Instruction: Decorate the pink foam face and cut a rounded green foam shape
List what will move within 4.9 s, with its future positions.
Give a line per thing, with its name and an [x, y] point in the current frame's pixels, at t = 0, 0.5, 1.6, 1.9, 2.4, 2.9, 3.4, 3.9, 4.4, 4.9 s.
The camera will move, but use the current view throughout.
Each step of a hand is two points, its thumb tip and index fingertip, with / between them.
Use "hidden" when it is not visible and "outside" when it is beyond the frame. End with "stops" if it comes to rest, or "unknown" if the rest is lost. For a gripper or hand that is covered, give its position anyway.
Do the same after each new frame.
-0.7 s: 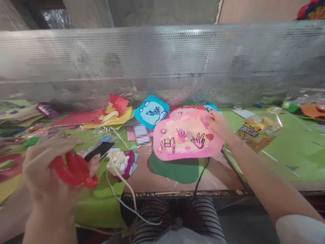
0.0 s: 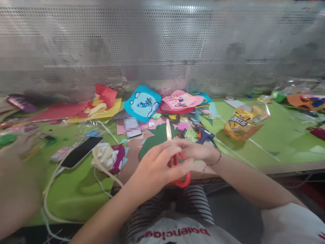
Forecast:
red-handled scissors: [175, 161] [183, 133] [188, 128] [189, 126] [195, 124] [193, 126] stops
rounded dark green foam sheet: [158, 142] [158, 142] [168, 149] [164, 145] [171, 131] [173, 130] [176, 134] stops
left hand: [178, 166]/[190, 163] [178, 132]/[178, 122] [174, 153]/[164, 136] [168, 148]/[162, 138] [165, 122]/[164, 119] [169, 127]/[166, 120] [171, 126]/[169, 122] [171, 126]/[169, 120] [169, 125]/[166, 118] [170, 124]/[166, 117]
right hand: [172, 159]/[163, 156] [181, 131]/[175, 131] [190, 121]/[184, 121] [191, 120]/[186, 121] [193, 120]/[192, 116] [187, 125]/[188, 121] [187, 128]/[190, 122] stops

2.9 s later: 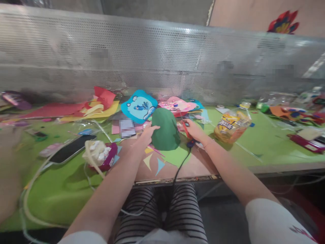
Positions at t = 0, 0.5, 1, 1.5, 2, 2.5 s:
left hand: [162, 128]/[159, 122] [164, 127]/[163, 123] [164, 127]/[162, 122] [162, 126]/[160, 120] [163, 125]/[159, 119] [156, 122]/[150, 116]

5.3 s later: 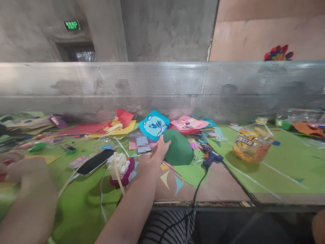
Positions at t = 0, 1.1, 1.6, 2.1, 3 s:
red-handled scissors: hidden hidden hidden [192, 138] [202, 143]

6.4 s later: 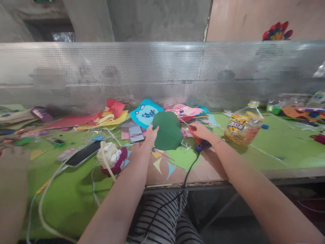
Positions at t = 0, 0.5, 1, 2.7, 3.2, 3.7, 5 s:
rounded dark green foam sheet: [167, 131] [167, 131] [167, 130] [168, 133] [169, 132] [171, 124] [174, 122]
right hand: [189, 130]/[188, 130] [189, 130]/[189, 130] [187, 132]/[185, 128] [182, 132]/[185, 133] [183, 132]/[186, 134] [183, 129]/[183, 127] unknown

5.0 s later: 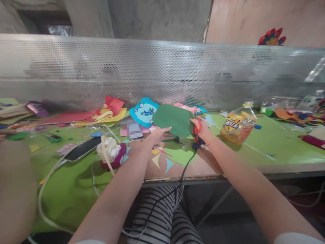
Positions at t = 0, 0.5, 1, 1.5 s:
red-handled scissors: hidden [197, 123] [184, 134] [183, 133]
rounded dark green foam sheet: [173, 120] [170, 116] [152, 110] [158, 111]
left hand: [173, 128]/[172, 128] [169, 126]/[166, 126] [160, 120]/[162, 123] [166, 123]/[169, 127]

